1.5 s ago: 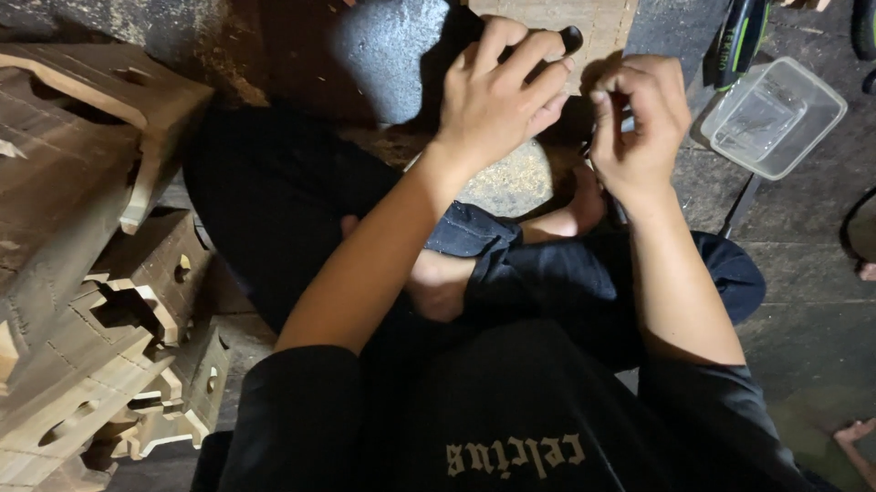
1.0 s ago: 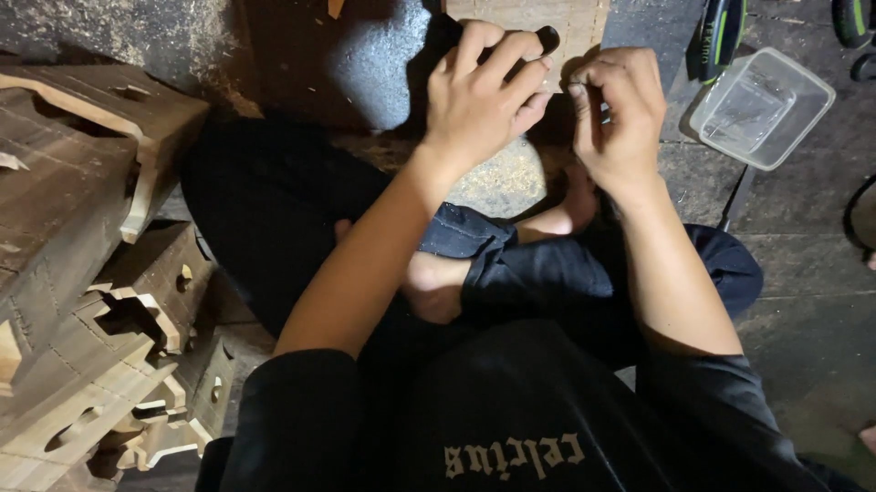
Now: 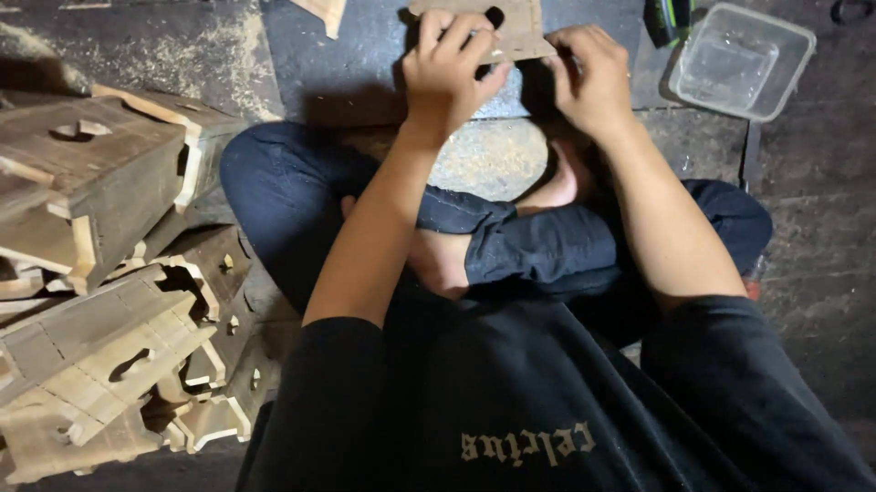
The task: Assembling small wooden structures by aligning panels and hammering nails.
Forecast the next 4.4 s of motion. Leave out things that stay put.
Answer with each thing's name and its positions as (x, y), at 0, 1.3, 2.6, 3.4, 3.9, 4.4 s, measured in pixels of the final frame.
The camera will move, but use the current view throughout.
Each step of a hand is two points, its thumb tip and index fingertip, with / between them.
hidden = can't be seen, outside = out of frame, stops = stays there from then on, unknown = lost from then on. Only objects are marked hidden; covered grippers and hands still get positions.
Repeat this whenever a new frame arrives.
wooden box assembly with keyhole cutouts: (490, 22) (491, 10) (508, 11) outside (511, 10) outside
red-handled claw hammer: hidden (600, 87) (604, 75) (603, 61) (591, 85) (596, 62)
left hand: (498, 53)/(490, 38) (506, 52)/(493, 34) (500, 65)/(498, 22) (508, 49)/(510, 5) (505, 55)/(514, 16) (486, 60)/(489, 14)
right hand: (551, 59)/(552, 41) (601, 139)/(616, 116) (594, 132)/(599, 93) (596, 129)/(598, 92) (578, 129)/(573, 96) (602, 132)/(602, 92)

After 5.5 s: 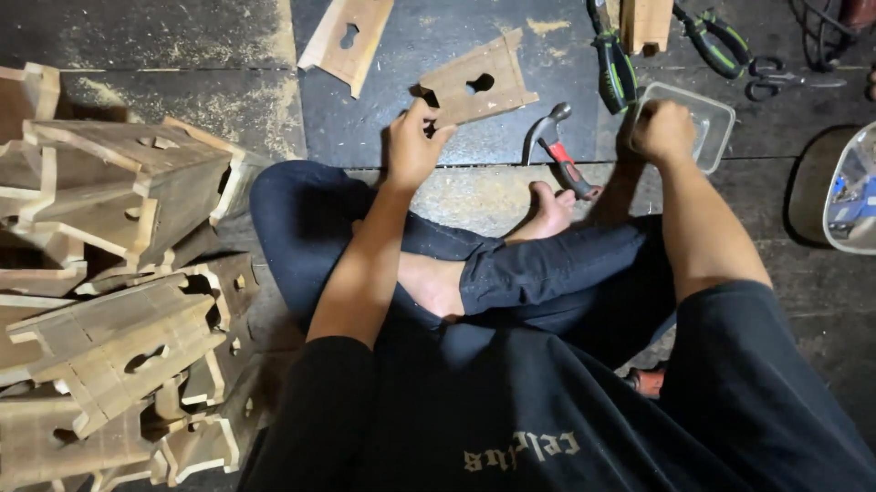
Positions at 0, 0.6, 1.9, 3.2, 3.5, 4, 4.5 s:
red-handled claw hammer: (558, 150) (558, 150) hidden (558, 132) (541, 129) (503, 143) (525, 132)
right hand: (645, 127)/(642, 120) (678, 111)/(679, 111) (474, 123)/(461, 102) (559, 153)/(564, 139) (522, 175)/(526, 127) (496, 171)/(498, 148) (498, 175)/(500, 157)

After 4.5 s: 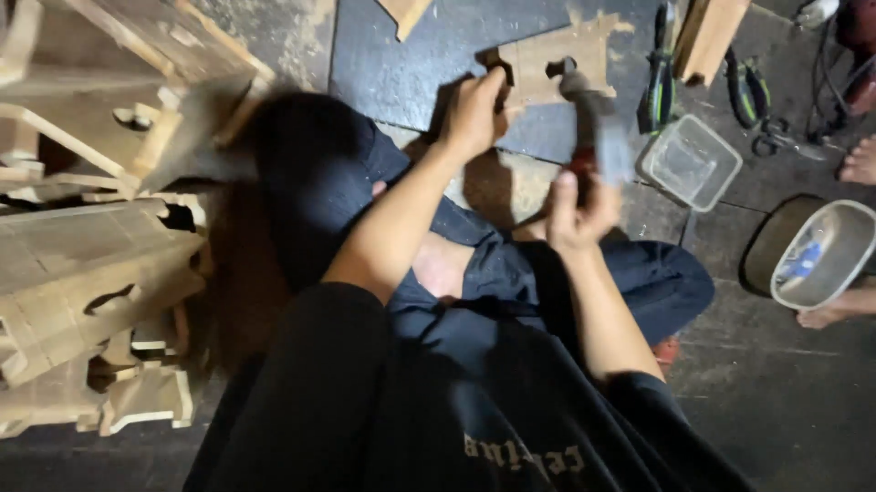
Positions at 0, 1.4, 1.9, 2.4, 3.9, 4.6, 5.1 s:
wooden box assembly with keyhole cutouts: (556, 66) (564, 90) (559, 81) (559, 87) (549, 96) stops
red-handled claw hammer: (589, 144) (572, 155) (537, 191) (520, 215) stops
small nail: hidden hidden hidden hidden (690, 169) (614, 129) (553, 135)
left hand: (513, 119)/(513, 96) (513, 131)/(511, 118) (502, 125)/(509, 87) (510, 131)/(512, 56) (503, 139)/(510, 70) stops
right hand: (560, 181)/(568, 164) (552, 184)/(556, 165) (552, 222)/(550, 196) (683, 162)/(690, 159) (690, 175)/(693, 166) (626, 135)/(633, 128) (557, 136)/(560, 135)

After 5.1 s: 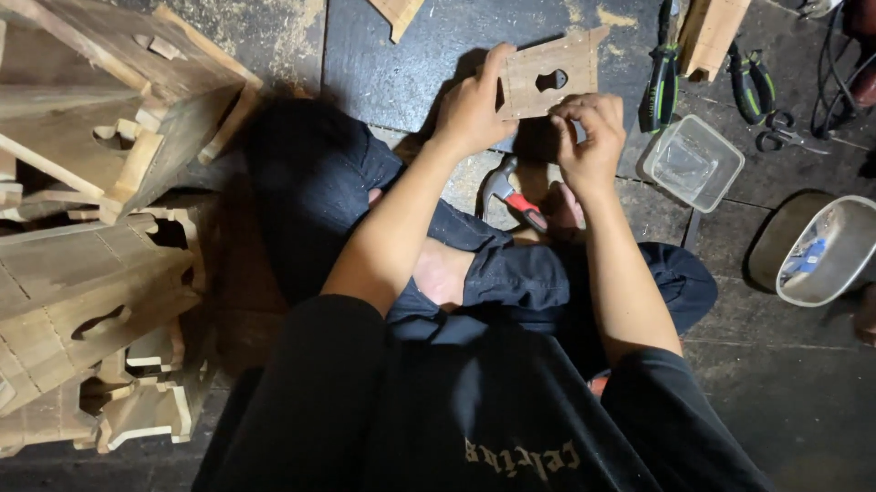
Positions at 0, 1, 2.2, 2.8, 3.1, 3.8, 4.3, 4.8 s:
red-handled claw hammer: (516, 200) (516, 200) (516, 200) (516, 200) (516, 200) (516, 200) (517, 182) (574, 174)
left hand: (501, 121)/(507, 46) (500, 121)/(507, 47) (502, 117)/(509, 45) (501, 117)/(510, 43) (502, 117)/(511, 45) (493, 116)/(508, 47) (528, 124)/(520, 40) (538, 109)/(541, 106)
right hand: (555, 118)/(558, 117) (556, 113)/(551, 106) (565, 115)/(560, 88) (570, 113)/(563, 93) (565, 116)/(561, 95) (552, 114)/(546, 101) (536, 189)/(558, 175) (563, 215)/(589, 173)

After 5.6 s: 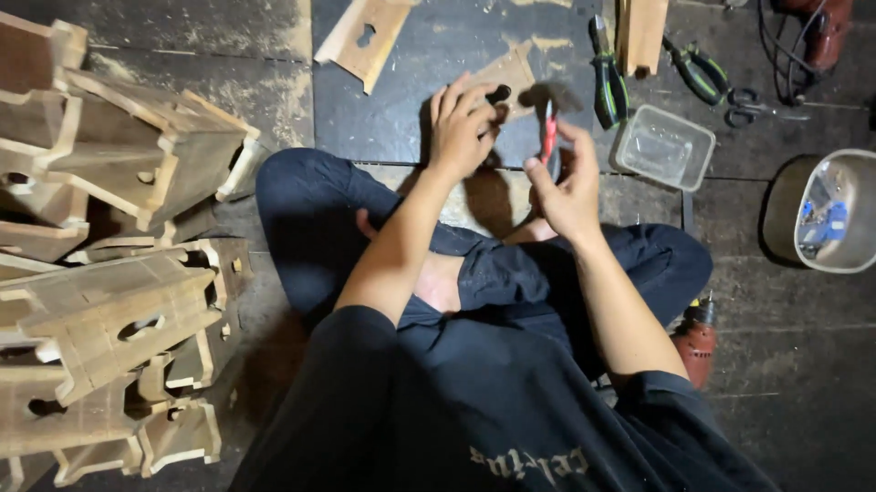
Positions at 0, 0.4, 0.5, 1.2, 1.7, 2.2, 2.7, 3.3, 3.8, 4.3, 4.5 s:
wooden box assembly with keyhole cutouts: (498, 89) (501, 94) (501, 102) (505, 97) (509, 94) (505, 87) (508, 83) (526, 99) (513, 104) (483, 116) (481, 123)
red-handled claw hammer: (549, 134) (536, 141) (554, 139) (545, 145) (531, 150) (558, 142) (550, 145) hidden hidden hidden hidden
wooden panel with keyhole cutout: (365, 37) (365, 37) (365, 37) (365, 37) (365, 37) (365, 37) (365, 37) (365, 37) (365, 37) (374, 18) (504, 51)
left hand: (492, 131)/(494, 119) (487, 142)/(493, 94) (487, 139)/(492, 96) (488, 132)/(487, 105) (489, 128)/(492, 105) (485, 128)/(492, 102) (484, 126)/(485, 89) (525, 141)/(491, 111) (422, 121)/(411, 77) (360, 68)/outside (432, 102)/(443, 18)
right hand: (535, 168)/(554, 127) (532, 177)/(539, 142) (543, 174)/(555, 148) (539, 170)/(548, 143) (537, 169)/(539, 151) (547, 165)/(547, 148) (547, 169)/(546, 148) (524, 167)/(556, 122) (517, 159)/(531, 143) (524, 151)/(538, 130) (566, 137)/(582, 119)

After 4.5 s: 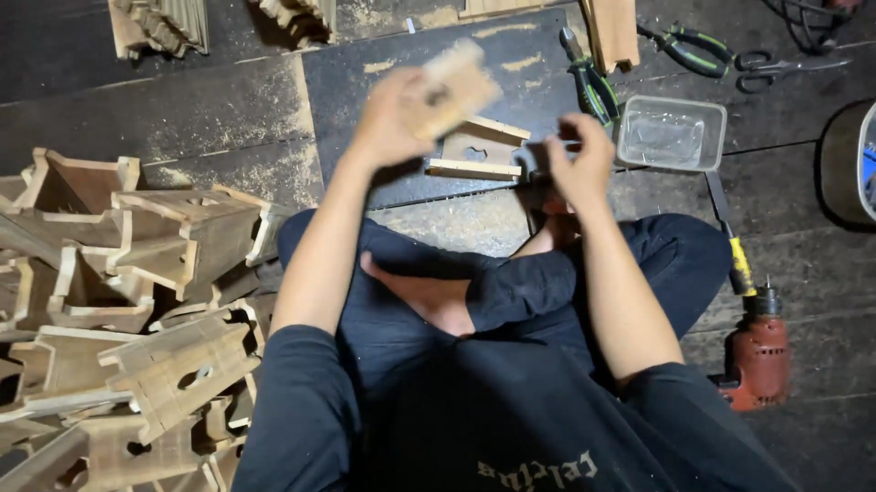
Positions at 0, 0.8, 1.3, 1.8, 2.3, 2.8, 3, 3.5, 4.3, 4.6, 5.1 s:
wooden panel with keyhole cutout: (443, 93) (507, 131) (510, 128) (509, 134) (503, 131) (501, 133) (501, 131) (494, 132) (477, 124) stops
small nail: hidden hidden hidden hidden hidden (637, 113) (635, 111) (581, 99) (500, 145) (508, 133) (501, 143)
left hand: (431, 145)/(422, 77) (470, 164)/(494, 113) (477, 162)/(494, 112) (473, 165)/(496, 115) (471, 167)/(492, 114) (471, 167)/(491, 115) (471, 167)/(489, 115) (472, 166)/(485, 116) (474, 165)/(486, 122) stops
right hand: (553, 142)/(562, 122) (630, 156)/(642, 146) (617, 147)/(619, 135) (623, 150)/(624, 142) (625, 149)/(626, 134) (643, 123)/(642, 119) (639, 123)/(640, 111) (589, 105)/(589, 96) (508, 148)/(505, 147) (518, 141)/(508, 136) (513, 154)/(501, 132)

